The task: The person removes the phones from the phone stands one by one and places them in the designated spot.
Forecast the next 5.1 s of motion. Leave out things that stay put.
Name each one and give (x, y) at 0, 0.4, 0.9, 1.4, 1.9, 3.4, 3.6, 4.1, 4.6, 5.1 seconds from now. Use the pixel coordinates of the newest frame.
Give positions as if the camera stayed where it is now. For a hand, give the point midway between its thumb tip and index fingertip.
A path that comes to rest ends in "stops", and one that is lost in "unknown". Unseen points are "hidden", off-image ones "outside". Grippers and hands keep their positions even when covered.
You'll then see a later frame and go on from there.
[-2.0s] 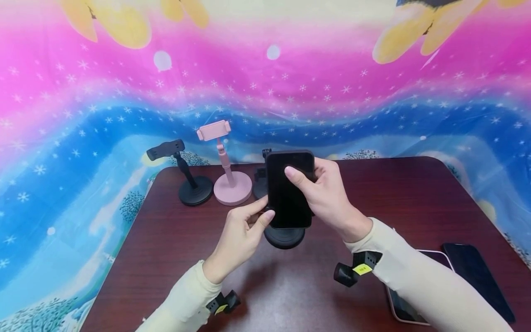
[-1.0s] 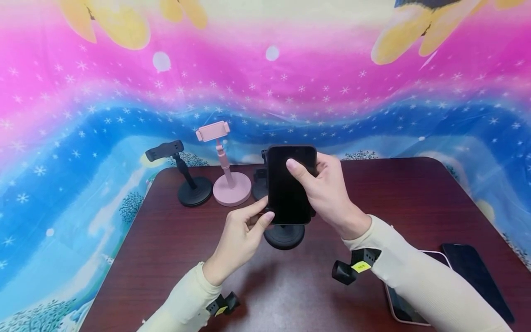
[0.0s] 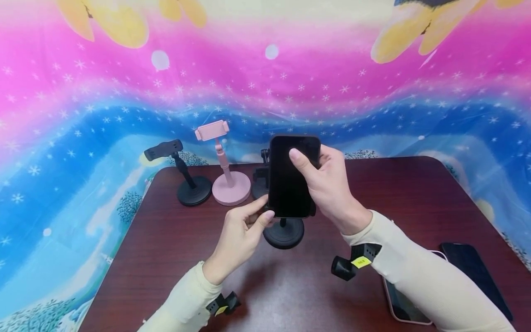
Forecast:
black smartphone: (293, 176) (292, 174) (294, 173) (297, 171) (297, 169) (317, 164) (321, 167) (336, 171) (351, 178) (363, 189)
right hand: (290, 150) (290, 147) (292, 146) (297, 145) (299, 144) (320, 133) (324, 136) (341, 140) (355, 148) (366, 162)

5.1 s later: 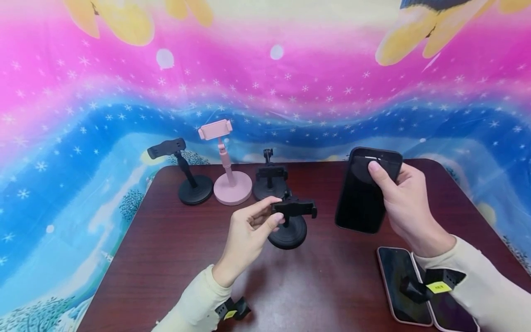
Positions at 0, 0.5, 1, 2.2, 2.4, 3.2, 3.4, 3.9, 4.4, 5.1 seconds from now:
black smartphone: (367, 190) (369, 202) (370, 215) (373, 240) (372, 244) (371, 250) (371, 253) (370, 259) (369, 265) (369, 267)
black phone stand with round base: (288, 221) (288, 221) (288, 221) (298, 213) (302, 210) (307, 194) (309, 190) (313, 186) (316, 182) (313, 178)
left hand: (285, 208) (287, 207) (287, 207) (294, 196) (297, 193) (306, 173) (308, 170) (317, 166) (322, 161) (320, 158)
right hand: (371, 163) (372, 179) (371, 193) (378, 225) (377, 228) (369, 229) (368, 232) (365, 238) (363, 241) (362, 244)

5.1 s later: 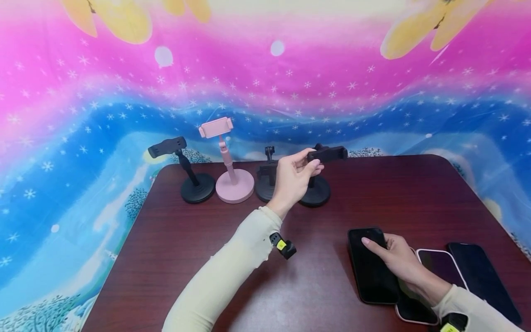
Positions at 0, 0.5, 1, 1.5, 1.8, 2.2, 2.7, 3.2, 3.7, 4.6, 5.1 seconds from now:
black smartphone: (373, 266) (375, 270) (375, 273) (373, 275) (372, 277) (373, 278) stops

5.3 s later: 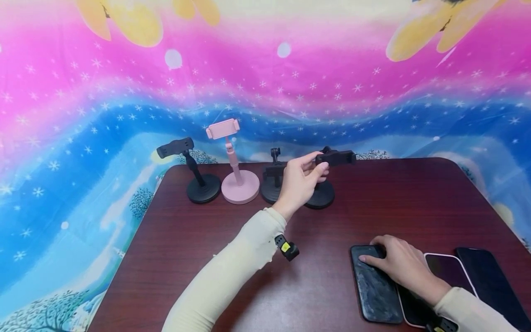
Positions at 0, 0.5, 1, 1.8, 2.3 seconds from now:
left hand: (330, 158) (331, 158) (330, 158) (325, 167) (322, 178)
right hand: (368, 253) (368, 253) (368, 255) (366, 244) (359, 237)

